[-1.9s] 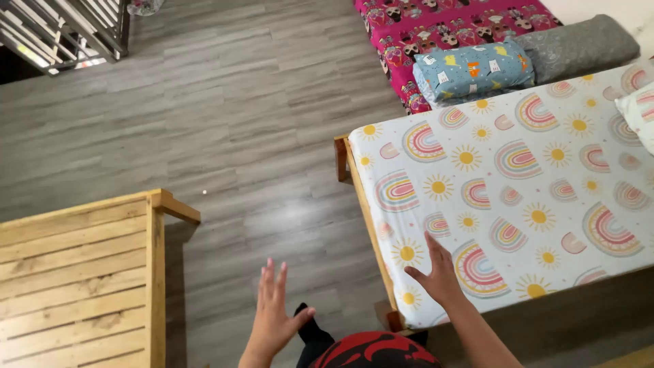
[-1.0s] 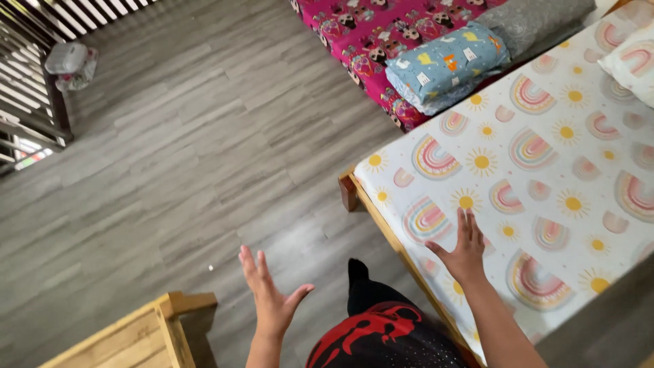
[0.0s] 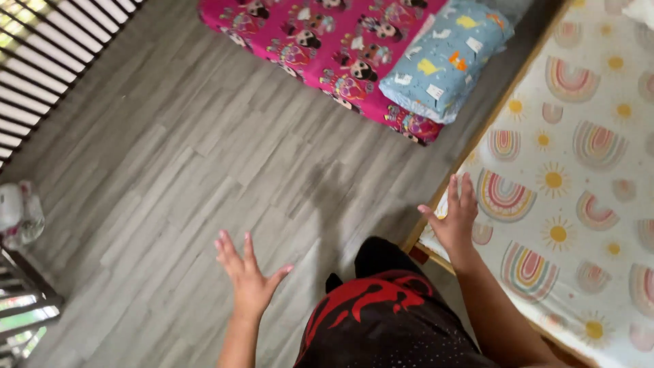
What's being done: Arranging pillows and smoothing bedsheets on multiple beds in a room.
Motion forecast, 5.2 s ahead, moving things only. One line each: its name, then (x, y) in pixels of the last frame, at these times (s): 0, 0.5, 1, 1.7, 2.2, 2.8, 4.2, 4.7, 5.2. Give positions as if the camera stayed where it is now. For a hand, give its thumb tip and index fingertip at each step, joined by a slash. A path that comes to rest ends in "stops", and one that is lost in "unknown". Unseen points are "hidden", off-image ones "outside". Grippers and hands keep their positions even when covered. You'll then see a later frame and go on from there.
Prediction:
pink doll-print bedsheet: (327, 41) (327, 41) (327, 41) (327, 41) (338, 89) (341, 90) (322, 90) (331, 101) (327, 99)
left hand: (291, 269)/(246, 235) (313, 130)/(290, 102) (306, 34)/(302, 23) (306, 77)/(303, 88) (308, 69)/(313, 76) (314, 61)/(319, 67) (268, 16)/(265, 28) (268, 36)/(265, 45) (264, 47)/(268, 48)
right hand: (420, 208)/(453, 177) (423, 121)/(457, 99) (410, 99)/(436, 100) (414, 135)/(414, 146) (411, 112)/(407, 122) (414, 111)/(414, 112) unknown

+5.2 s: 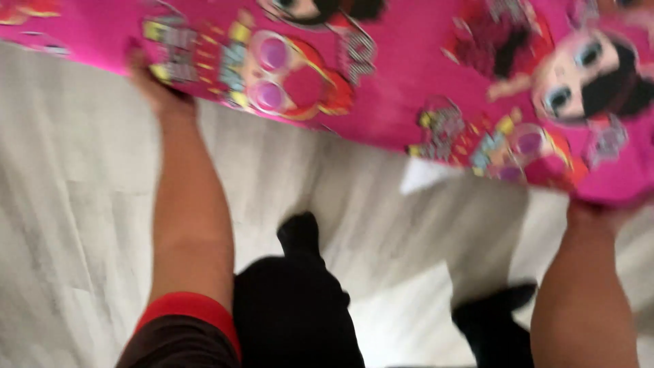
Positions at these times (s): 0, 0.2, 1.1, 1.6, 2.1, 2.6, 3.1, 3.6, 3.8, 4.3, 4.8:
pink doll-print bedsheet: (378, 77) (391, 74) (450, 70) (491, 66) (475, 64) (393, 2) outside outside outside outside outside
left hand: (140, 47)/(152, 28) (131, 62)/(143, 40) (386, 151)/(356, 135) (491, 157)/(463, 124) (438, 154)/(429, 115) (278, 121)/(275, 117) (196, 47)/(188, 59) (137, 27)/outside (135, 49)/(56, 15) (126, 56)/(68, 13) (103, 64)/(70, 18)
right hand: outside/(636, 131) outside/(615, 168) unknown

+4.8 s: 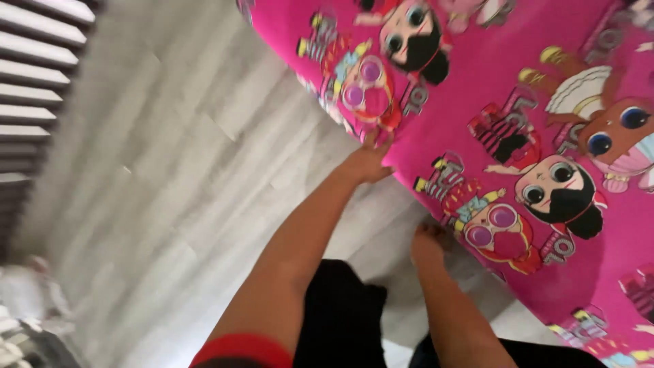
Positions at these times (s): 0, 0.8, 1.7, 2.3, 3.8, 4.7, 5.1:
pink doll-print bedsheet: (490, 133) (481, 83) (456, 80) (443, 92) (442, 96) (444, 90) (434, 89)
left hand: (400, 171)/(394, 139) (261, 0)/(280, 23) (231, 7)/(255, 27) outside/(284, 9) (306, 36)/(328, 63) outside/(292, 16) (276, 43)/(300, 60)
right hand: (414, 247)/(428, 230) (408, 259)/(434, 234) (459, 229)/(458, 225) (475, 212)/(468, 199) (459, 187)/(448, 176) (469, 204)/(465, 178) (485, 239)/(490, 218)

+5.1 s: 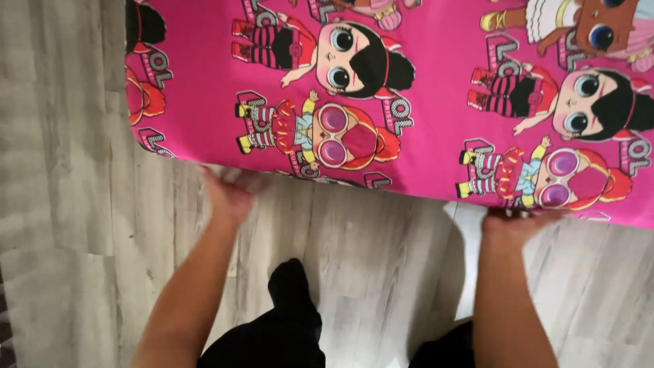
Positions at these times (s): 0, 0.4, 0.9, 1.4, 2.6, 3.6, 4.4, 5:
pink doll-print bedsheet: (399, 102) (398, 100) (399, 106) (398, 92) (427, 36) outside stops
left hand: (203, 164)/(236, 160) (226, 149)/(254, 126) (226, 163)/(244, 162) (161, 123)/(140, 111) (163, 123)/(164, 125) (329, 247)/(317, 210) unknown
right hand: (568, 208)/(538, 178) (571, 193)/(548, 167) (571, 195)/(542, 168) (343, 199)/(341, 182) (367, 195)/(359, 166) outside unknown

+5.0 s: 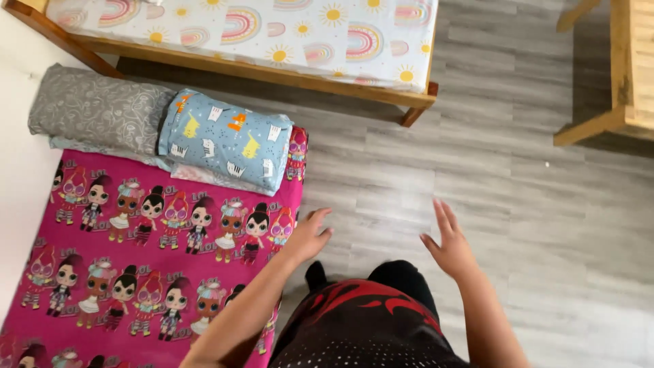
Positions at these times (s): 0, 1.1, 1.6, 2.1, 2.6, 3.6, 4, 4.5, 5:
white rainbow-print bedsheet: (266, 31) (266, 31) (266, 31) (326, 8) (327, 17) (305, 11) (326, 16) (358, 20) outside
left hand: (331, 231)/(330, 210) (343, 85)/(341, 90) (370, 83)/(367, 87) (407, 72)/(395, 87) (404, 69)/(395, 89) (402, 76)/(401, 95) (407, 84)/(405, 96) (427, 75)/(423, 84) (434, 15)/(429, 35)
right hand: (424, 236)/(435, 201) (388, 65)/(371, 52) (415, 42)/(395, 44) (372, 90)/(366, 92) (372, 86)/(368, 87) (374, 85)/(371, 84) (364, 87)/(359, 88) (420, 63)/(409, 69) (438, 3)/(434, 12)

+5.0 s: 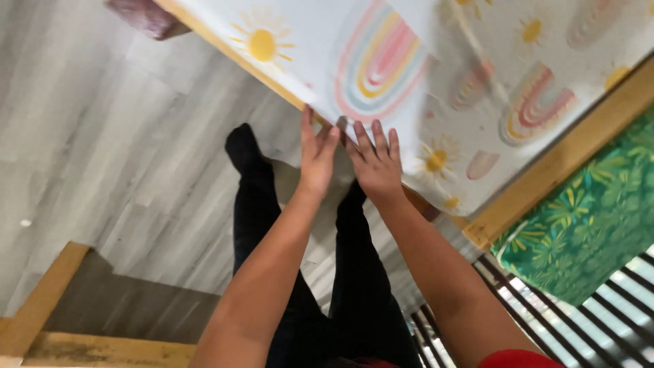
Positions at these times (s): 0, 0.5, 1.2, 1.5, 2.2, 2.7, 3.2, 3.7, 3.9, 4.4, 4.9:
white rainbow-print bedsheet: (439, 82) (356, 87) (503, 26) outside outside stops
left hand: (334, 127)/(304, 106) (469, 208)/(431, 190) (475, 194)/(478, 184) (454, 193)/(454, 181) (590, 233)/(612, 207) outside outside outside outside unknown
right hand: (356, 151)/(343, 134) (481, 221)/(474, 217) (471, 210)/(483, 197) (455, 212)/(444, 199) (555, 264)/(553, 240) outside outside outside outside outside outside

